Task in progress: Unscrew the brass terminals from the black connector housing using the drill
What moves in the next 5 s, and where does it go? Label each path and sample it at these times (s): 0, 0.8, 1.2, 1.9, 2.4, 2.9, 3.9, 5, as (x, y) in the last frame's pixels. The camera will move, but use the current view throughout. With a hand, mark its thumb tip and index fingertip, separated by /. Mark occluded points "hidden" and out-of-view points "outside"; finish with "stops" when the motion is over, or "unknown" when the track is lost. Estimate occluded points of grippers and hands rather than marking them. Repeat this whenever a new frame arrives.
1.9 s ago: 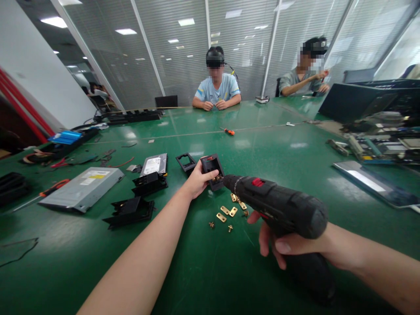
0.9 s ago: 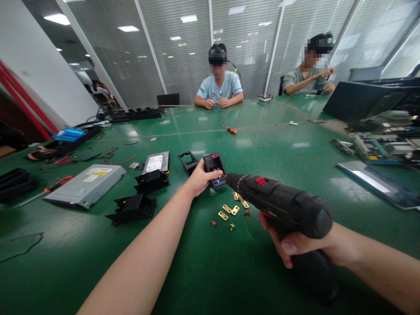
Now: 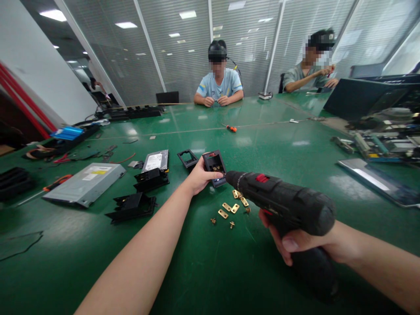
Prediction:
black and red cordless drill: (288, 205) (285, 207) (285, 208) (286, 206) (285, 204) (283, 203) (279, 199) (280, 199)
left hand: (225, 177)/(216, 157) (225, 178)/(215, 156) (223, 176)/(216, 156) (212, 154)/(215, 155) (216, 162)/(216, 155) stops
right hand: (285, 253)/(266, 227) (282, 255)/(263, 228) (281, 254)/(261, 225) (280, 252)/(267, 231) (280, 249)/(262, 223) (281, 248)/(249, 205) (285, 250)/(253, 217) (279, 251)/(258, 217)

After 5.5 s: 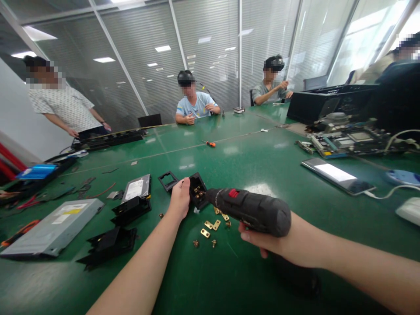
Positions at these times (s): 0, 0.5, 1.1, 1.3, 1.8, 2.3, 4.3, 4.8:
black and red cordless drill: (255, 212) (243, 247) (260, 212) (260, 215) (261, 214) (261, 214) (252, 218) (258, 204)
right hand: (242, 239)/(234, 222) (250, 270)/(221, 211) (255, 249)/(242, 229) (252, 249)/(235, 228) (249, 248)/(232, 220) (250, 246)/(233, 223) (243, 254)/(227, 210) (249, 240)/(235, 227)

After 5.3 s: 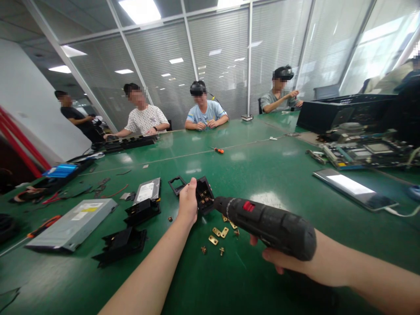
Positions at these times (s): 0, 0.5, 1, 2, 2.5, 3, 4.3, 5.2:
black and red cordless drill: (273, 227) (271, 219) (271, 215) (271, 220) (269, 223) (271, 218) stops
left hand: (195, 178)/(204, 184) (201, 180)/(208, 184) (209, 186)/(208, 185) (207, 183)/(206, 184) unknown
right hand: (263, 258)/(241, 214) (262, 251)/(259, 245) (261, 246)/(260, 241) (259, 250)/(260, 247) (259, 253)/(260, 242) (262, 250)/(254, 235) (260, 249)/(263, 243) (261, 248)/(250, 231)

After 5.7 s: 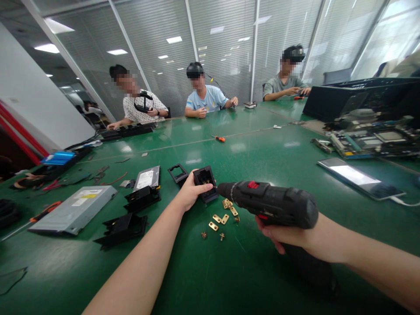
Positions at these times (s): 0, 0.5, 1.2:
right hand: (261, 236)/(252, 220) (261, 236)/(262, 230) (260, 236)/(256, 231)

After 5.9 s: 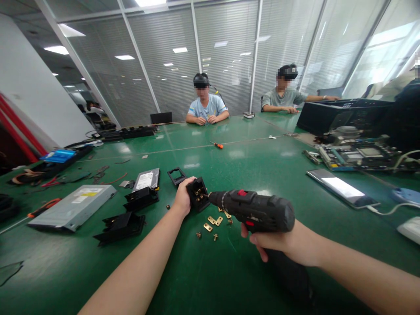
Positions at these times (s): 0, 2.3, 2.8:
black and red cordless drill: (259, 211) (258, 224) (256, 225)
right hand: (251, 247)/(233, 221) (242, 257)/(230, 230) (242, 267)/(239, 252)

